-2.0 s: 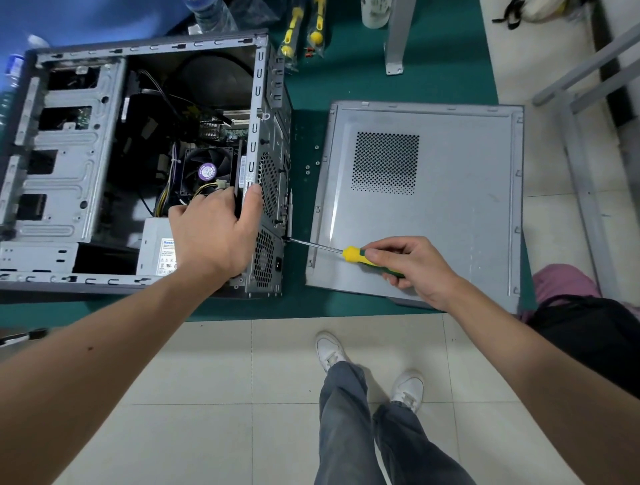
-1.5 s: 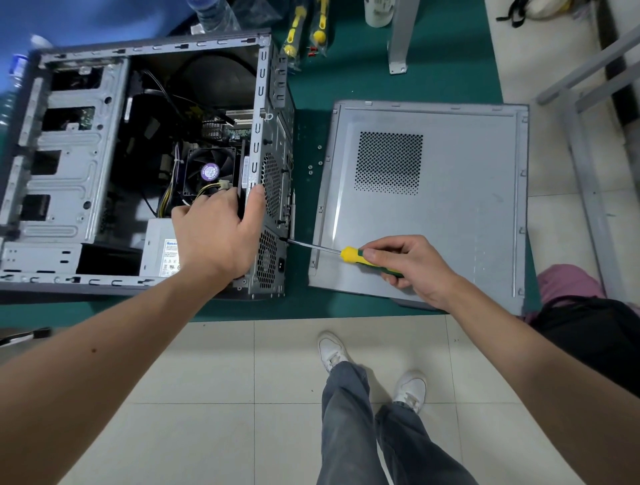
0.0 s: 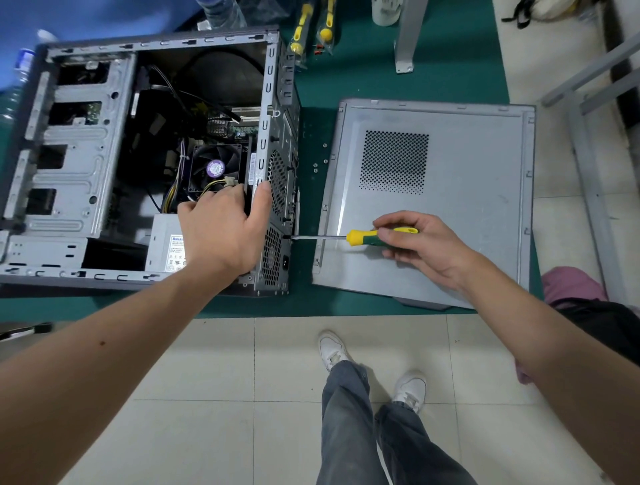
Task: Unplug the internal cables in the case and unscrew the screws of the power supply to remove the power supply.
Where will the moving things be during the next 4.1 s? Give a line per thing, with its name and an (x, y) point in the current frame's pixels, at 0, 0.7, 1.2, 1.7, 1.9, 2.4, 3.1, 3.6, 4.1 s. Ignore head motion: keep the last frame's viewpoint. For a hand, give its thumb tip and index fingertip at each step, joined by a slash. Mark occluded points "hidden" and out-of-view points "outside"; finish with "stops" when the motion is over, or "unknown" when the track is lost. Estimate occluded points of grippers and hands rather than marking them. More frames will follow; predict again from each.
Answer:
green and yellow screwdriver: (355, 238) (353, 242) (354, 238) (353, 241) (353, 239) (354, 241) (374, 241) (311, 218) (298, 217)
right hand: (381, 232)/(374, 229) (382, 232)/(380, 237) (383, 240)/(384, 223) (380, 234)/(378, 238) (384, 237)/(383, 228) (380, 247)/(379, 229) (384, 266)/(379, 258) (288, 235)/(290, 240) (281, 235)/(284, 245)

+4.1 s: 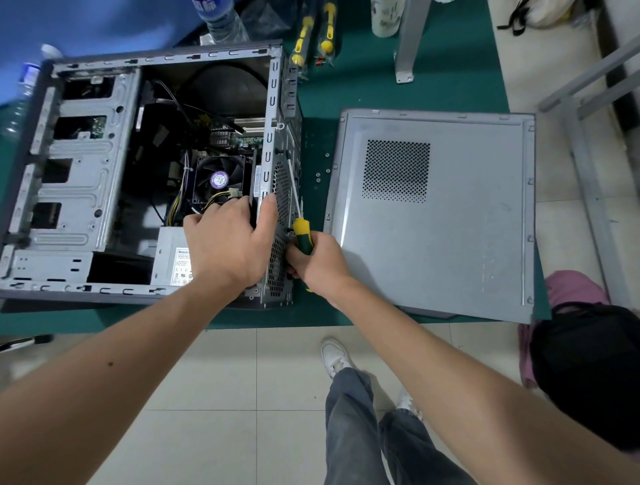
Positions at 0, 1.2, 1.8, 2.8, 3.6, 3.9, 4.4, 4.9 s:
green and yellow screwdriver: (302, 227) (305, 217) (306, 210) (301, 223) (305, 228) (300, 221) stops
right hand: (285, 246)/(288, 255) (283, 249)/(292, 246) (286, 247)/(291, 241) (280, 248)/(285, 246) (286, 249)/(290, 249) (280, 248)/(288, 249) (283, 248)/(288, 246) (281, 249)/(289, 244)

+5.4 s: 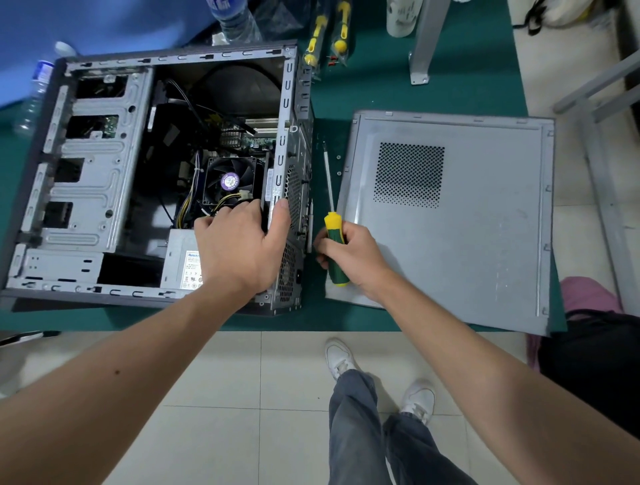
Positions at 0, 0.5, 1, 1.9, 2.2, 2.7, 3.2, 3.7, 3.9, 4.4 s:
green and yellow screwdriver: (333, 221) (378, 271) (372, 274) (369, 274) (370, 271) (370, 272) (371, 266) (370, 256) stops
right hand: (319, 245)/(320, 244) (383, 286)/(380, 268) (381, 281)/(377, 271) (380, 283)/(375, 269) (380, 278)/(376, 266) (380, 280)/(375, 269) (388, 268)/(378, 259) (392, 234)/(386, 253) (393, 246)/(396, 247) (401, 252)/(398, 241)

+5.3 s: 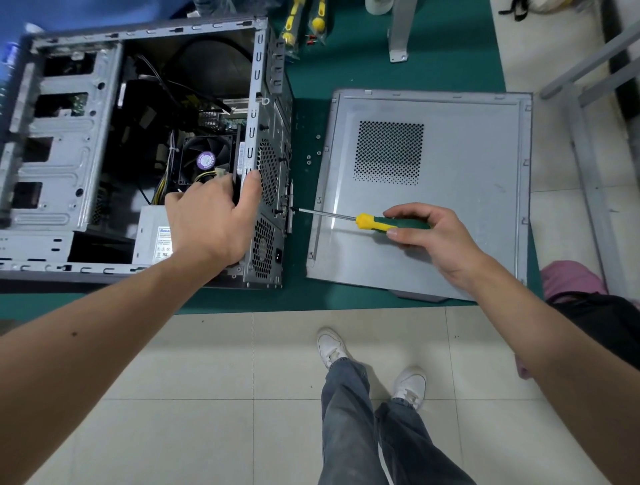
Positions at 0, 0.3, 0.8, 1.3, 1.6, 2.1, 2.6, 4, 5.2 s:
green and yellow screwdriver: (365, 221) (377, 215) (401, 222) (400, 225) (395, 226) (406, 205) (429, 198) (348, 247) (346, 228)
small metal screw: (297, 209) (311, 194) (338, 198) (338, 199) (333, 200) (327, 164) hidden hidden hidden
left hand: (252, 170)/(233, 213) (252, 170)/(232, 213) (252, 170)/(233, 213) (251, 170)/(234, 216) (250, 171)/(237, 176) (334, 183)/(325, 151) (339, 184)/(329, 189) (253, 180)/(231, 203) (254, 178)/(231, 203)
right hand: (386, 234)/(386, 216) (401, 228)/(400, 215) (425, 220)/(421, 229) (422, 228)/(419, 230) (421, 225)/(416, 230) (437, 206)/(428, 206) (460, 200)/(445, 208) (371, 241)/(365, 243) (379, 197)/(372, 206)

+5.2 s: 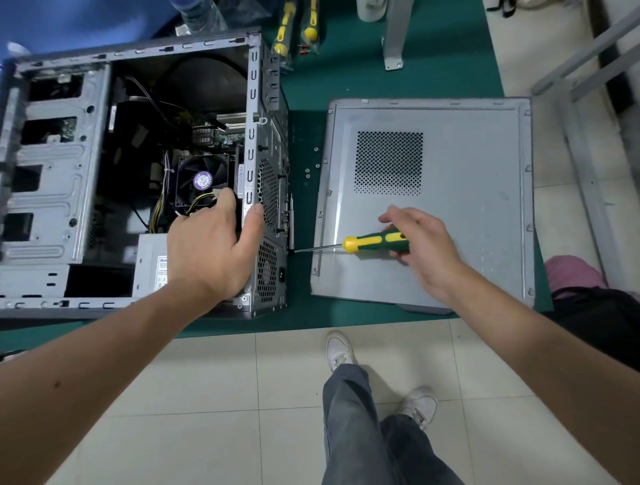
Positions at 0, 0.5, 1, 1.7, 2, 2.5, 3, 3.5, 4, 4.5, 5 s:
green and yellow screwdriver: (351, 245) (354, 254) (353, 253) (353, 246) (352, 246) (353, 253) (352, 248) (355, 247) (378, 242) (390, 211) (391, 199)
small metal screw: (292, 251) (291, 252) (290, 253) (291, 252) (290, 252) (292, 252) (288, 252) (290, 253) (305, 243) (294, 185) (289, 166)
left hand: (256, 204)/(233, 228) (256, 204)/(232, 227) (256, 203)/(232, 227) (255, 204)/(232, 229) (255, 204)/(231, 229) (254, 204)/(231, 230) (254, 205)/(232, 230) (254, 205)/(231, 231) (254, 205)/(232, 229) (259, 207)/(236, 170) (298, 170)/(293, 173)
right hand: (383, 212)/(376, 221) (375, 257)/(378, 243) (378, 231)/(382, 250) (374, 235)/(380, 233) (378, 244)/(380, 223) (376, 240)/(381, 243) (381, 249)/(383, 227) (376, 239)/(379, 232) (407, 236)/(402, 230) (427, 212)/(418, 207) (435, 198)/(421, 195)

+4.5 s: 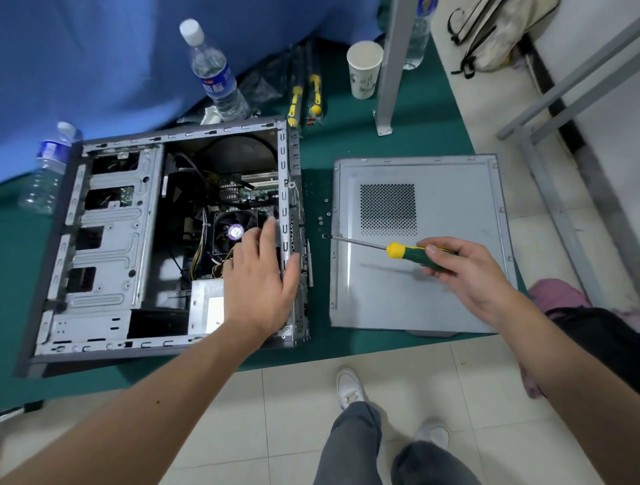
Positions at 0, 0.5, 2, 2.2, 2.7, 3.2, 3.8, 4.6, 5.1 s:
green and yellow screwdriver: (396, 251) (398, 242) (377, 289) (377, 303) (381, 338) (379, 332) (380, 320) (378, 317) (379, 311)
left hand: (295, 254)/(272, 225) (326, 224)/(320, 225) (272, 270)/(268, 290) (274, 269)/(267, 292) (280, 267)/(266, 291) stops
right hand: (426, 250)/(419, 247) (432, 240)/(421, 238) (387, 314)/(382, 296) (398, 319)/(384, 305) (401, 341)/(390, 333) (397, 338)/(390, 325) (396, 323)/(392, 316) (407, 288)/(403, 305) (412, 306)/(413, 292)

